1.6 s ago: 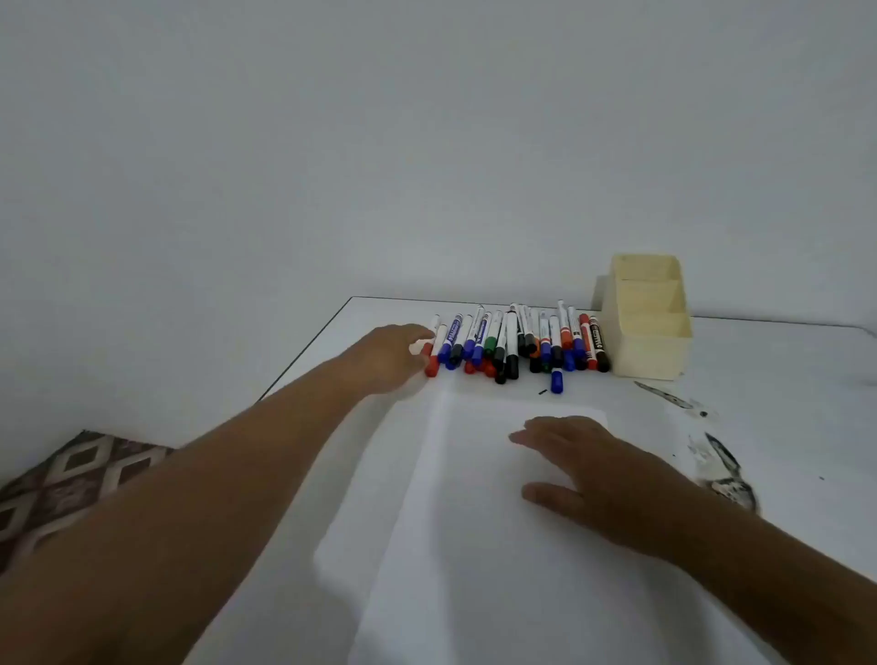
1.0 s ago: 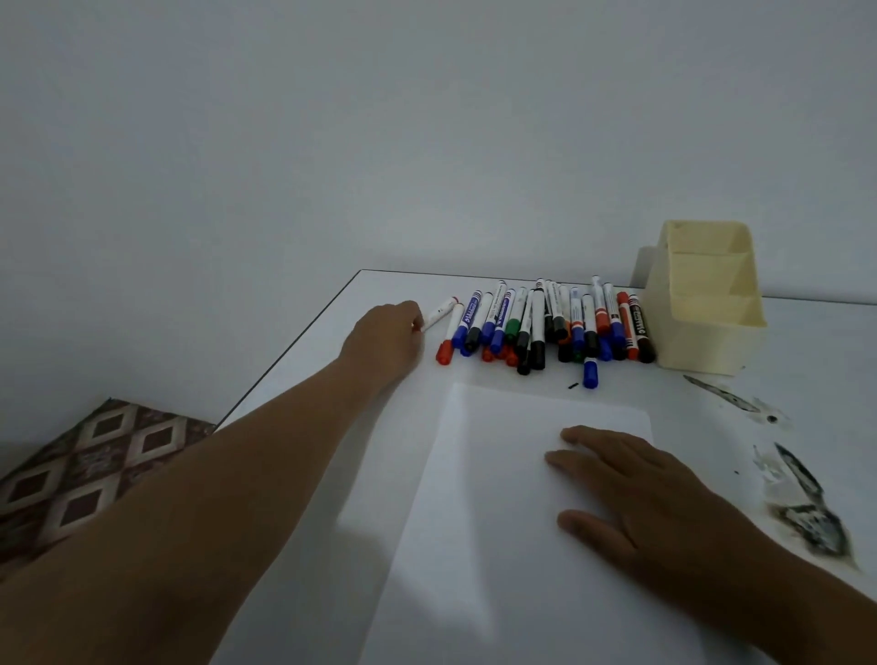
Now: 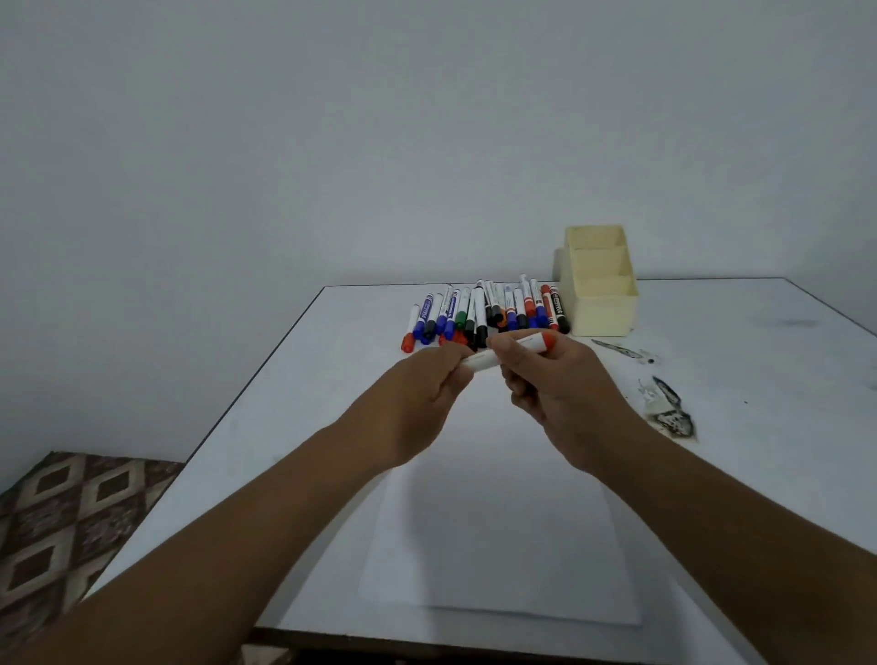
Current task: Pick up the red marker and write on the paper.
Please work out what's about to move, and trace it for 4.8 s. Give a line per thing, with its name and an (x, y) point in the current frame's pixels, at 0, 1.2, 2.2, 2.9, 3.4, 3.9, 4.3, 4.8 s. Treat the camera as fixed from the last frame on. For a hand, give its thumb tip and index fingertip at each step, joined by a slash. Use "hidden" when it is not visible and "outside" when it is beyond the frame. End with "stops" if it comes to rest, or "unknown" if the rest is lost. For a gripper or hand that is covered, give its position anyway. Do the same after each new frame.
red marker: (502, 352) (496, 346) (457, 332) (455, 345) (460, 343) (456, 346) (459, 345) (466, 341)
left hand: (465, 364)/(474, 368) (368, 374)/(376, 347) (417, 416)/(412, 376) stops
right hand: (498, 341)/(489, 346) (500, 324)/(496, 336) (434, 346)/(444, 334) (430, 355)/(442, 351) (433, 351)/(448, 343) (429, 355)/(443, 351) (434, 354)/(448, 349) (442, 347)/(458, 344)

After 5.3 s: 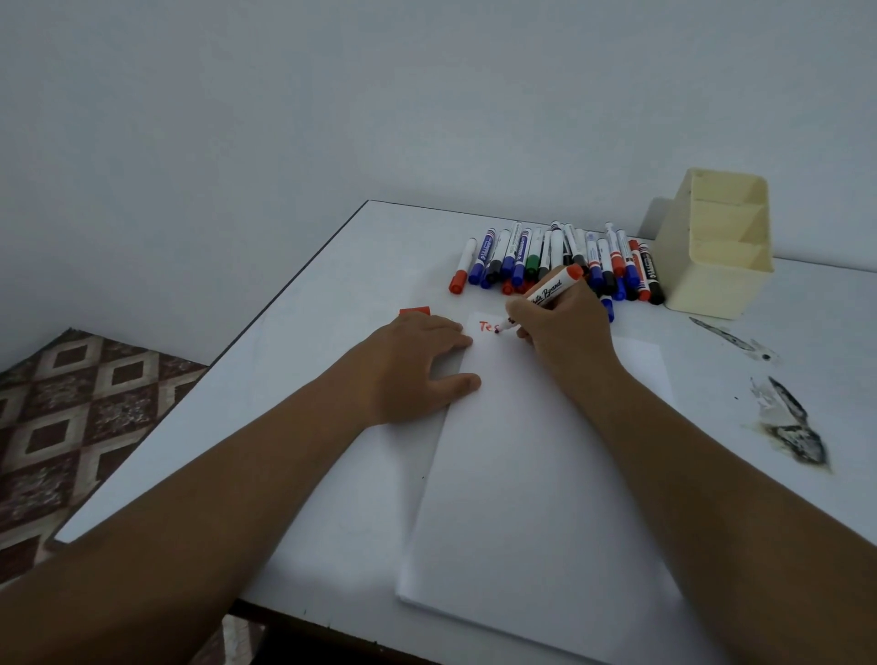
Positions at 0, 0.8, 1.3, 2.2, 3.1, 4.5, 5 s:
red marker: (541, 295) (552, 292) (564, 285) (513, 294) (495, 305) (603, 236) (756, 202)
red marker cap: (415, 311) (415, 311) (418, 313) (441, 312) (439, 317) (553, 262) (728, 241)
left hand: (475, 376)/(470, 331) (474, 375)/(470, 330) (428, 318)/(424, 294) (427, 309)/(437, 315) (424, 312)/(432, 321) (495, 356)/(457, 293) (499, 356)/(459, 305)
right hand: (512, 300)/(527, 299) (523, 299)/(540, 297) (536, 282)/(587, 265) (526, 290)/(534, 281) (503, 296)/(509, 295) (612, 212)/(629, 199) (754, 185)/(755, 148)

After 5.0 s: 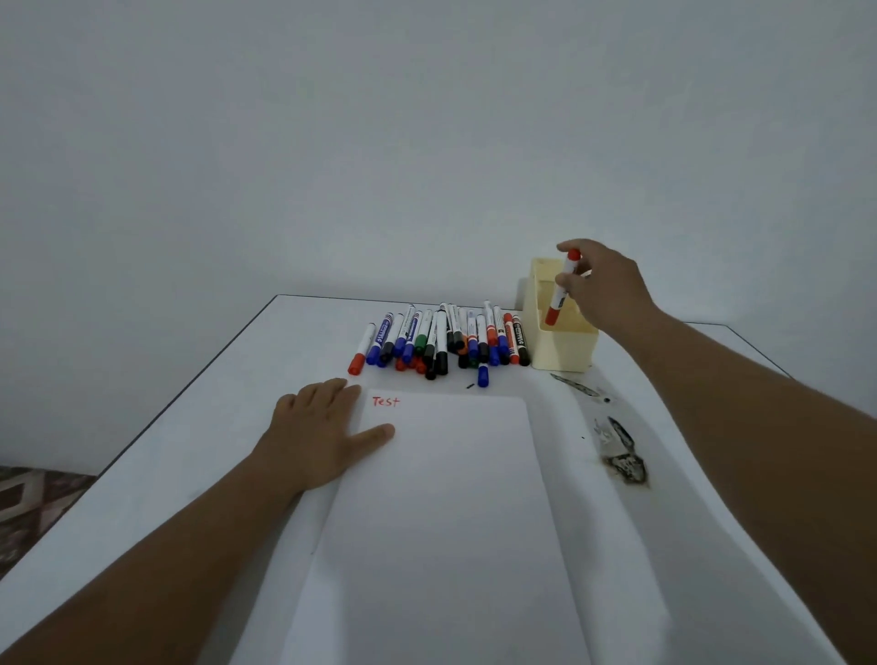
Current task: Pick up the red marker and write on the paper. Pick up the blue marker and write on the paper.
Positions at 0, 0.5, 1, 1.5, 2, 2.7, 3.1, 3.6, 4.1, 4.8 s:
red marker: (562, 287) (553, 311) (593, 328) stops
red marker: (362, 348) (362, 348) (362, 348) (362, 348) (359, 344) (451, 363) (462, 368) stops
red marker cap: (356, 365) (356, 365) (356, 365) (356, 365) (346, 358) (415, 376) hidden hidden hidden (327, 386)
left hand: (387, 428)/(356, 385) (387, 426)/(355, 384) (387, 426)/(356, 384) (362, 359)/(346, 349) (340, 360)/(334, 366) (403, 387)/(414, 375) (444, 381)/(438, 397) (446, 378)/(428, 385) (380, 390)/(382, 360) (313, 386)/(323, 387)
right hand: (561, 274)/(558, 248) (553, 305)/(555, 279) (470, 339)/(477, 302) (441, 388)/(441, 372) (440, 389)/(440, 376) (461, 349)/(471, 350) (472, 352)/(472, 361) stops

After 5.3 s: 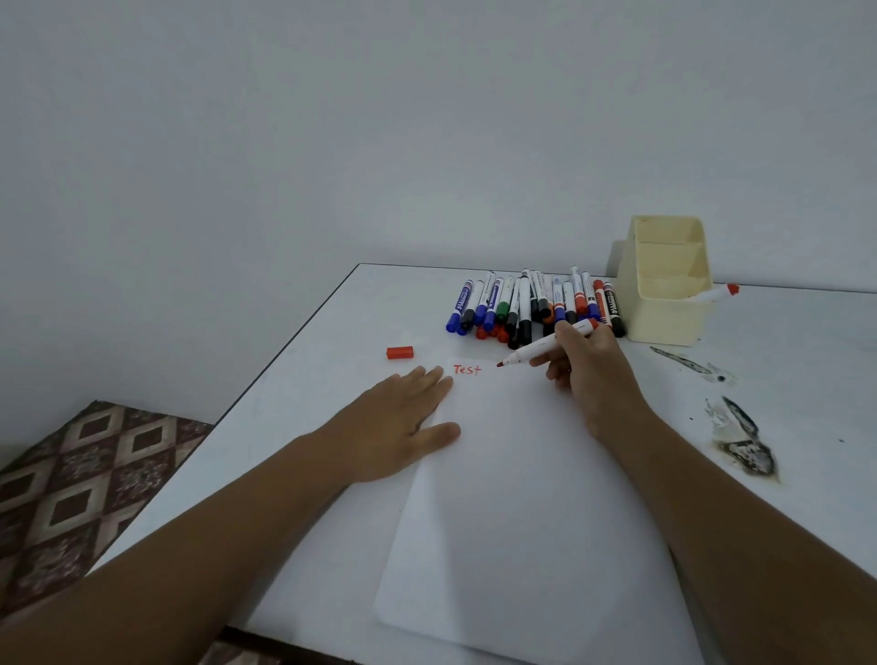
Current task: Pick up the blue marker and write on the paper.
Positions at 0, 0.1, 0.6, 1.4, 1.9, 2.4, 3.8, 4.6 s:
red marker: (547, 343) (547, 345) (517, 322) (505, 338) (494, 352) (497, 347) (509, 345) (520, 340)
left hand: (453, 425)/(448, 373) (454, 425)/(449, 373) (455, 425)/(447, 372) (458, 426)/(449, 373) (458, 426)/(448, 375) (459, 426)/(446, 376) (459, 427)/(446, 376) (425, 379)/(421, 367)
right hand: (560, 322)/(559, 333) (558, 325)/(556, 336) (518, 300)/(527, 306) (480, 333)/(494, 332) (473, 359)/(484, 350) (474, 353)/(490, 343) (486, 352)/(501, 340) (495, 342)/(527, 327)

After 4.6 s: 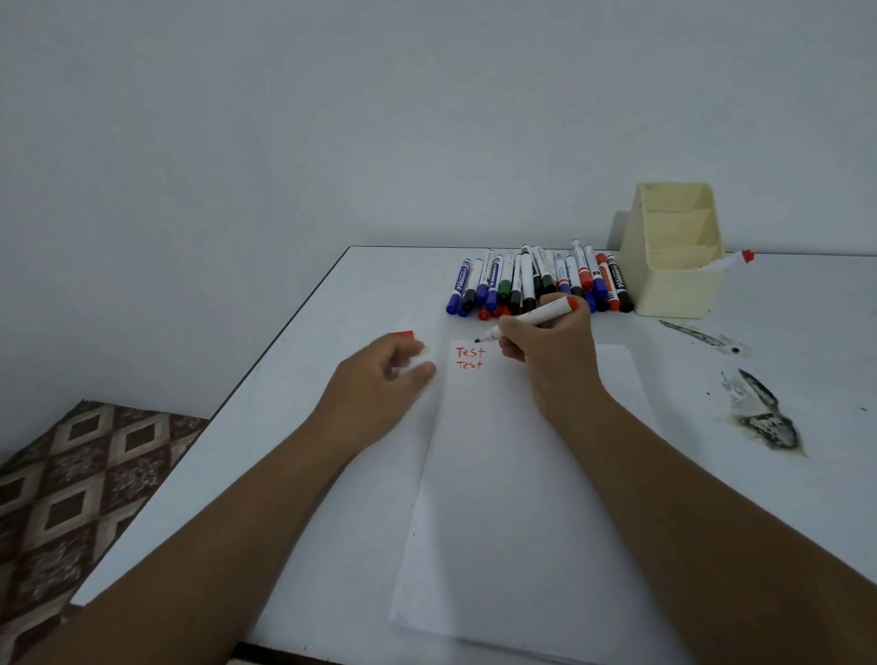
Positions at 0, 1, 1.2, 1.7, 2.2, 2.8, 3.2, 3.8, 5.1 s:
red marker: (528, 319) (501, 316) (491, 322) (474, 328) (471, 329) (472, 329) (484, 325) (611, 240) (713, 254)
red marker cap: (403, 335) (424, 334) (430, 334) (430, 337) (430, 342) (430, 342) (441, 339) (572, 273) hidden
left hand: (429, 365)/(424, 352) (419, 333)/(417, 327) (423, 333)/(420, 327) (426, 336)/(426, 336) (421, 342)/(425, 344) (416, 349)/(427, 346) (471, 358)/(444, 328) (476, 371)/(441, 332) (485, 378)/(442, 329)
right hand: (501, 323)/(534, 305) (505, 313)/(513, 303) (499, 318)/(505, 308) (481, 321)/(492, 320) (475, 321)/(487, 321) (474, 321)/(486, 322) (495, 309)/(506, 304) (625, 226)/(640, 191) (525, 330)/(519, 291)

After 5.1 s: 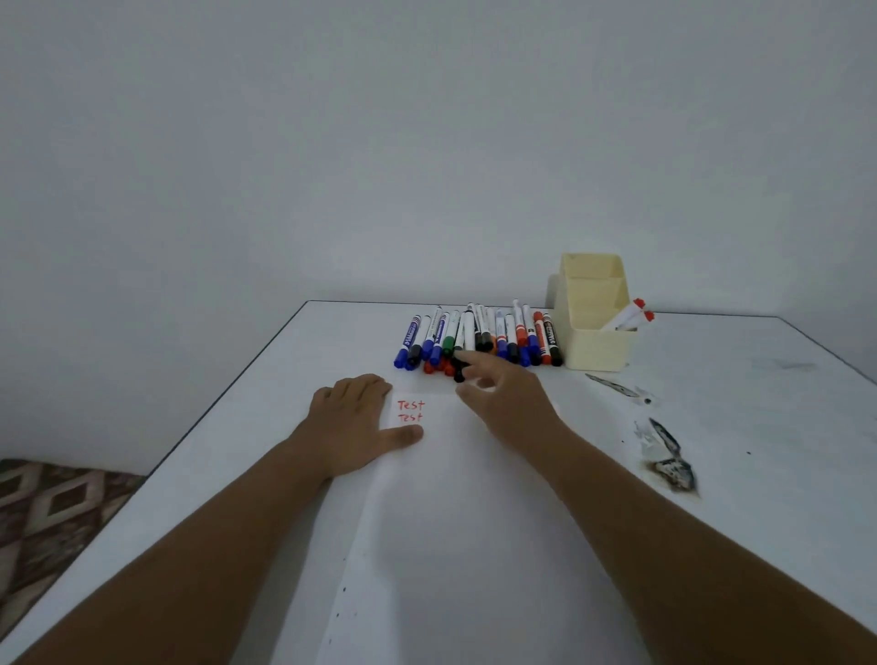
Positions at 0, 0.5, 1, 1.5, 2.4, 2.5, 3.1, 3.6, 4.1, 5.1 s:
blue marker: (407, 341) (407, 341) (374, 371) (418, 349) (470, 384) (476, 382) (484, 388) (497, 369) (451, 382) (454, 381)
blue marker cap: (400, 359) (400, 359) (373, 400) hidden hidden hidden (363, 398) (356, 400) stops
left hand: (423, 430)/(389, 382) (415, 392)/(402, 345) (396, 375)/(383, 360) (391, 365)/(399, 333) (446, 414)/(435, 386) (430, 428)/(415, 380) (396, 438)/(385, 379) (391, 471)/(386, 409) stops
right hand: (461, 384)/(457, 348) (458, 405)/(456, 379) (462, 400)/(459, 382) (467, 379)/(471, 355) (498, 358)/(490, 376) (500, 354)/(494, 372) (496, 358)/(496, 372) (491, 343)/(495, 355) (417, 395)/(425, 388) (420, 395)/(428, 394)

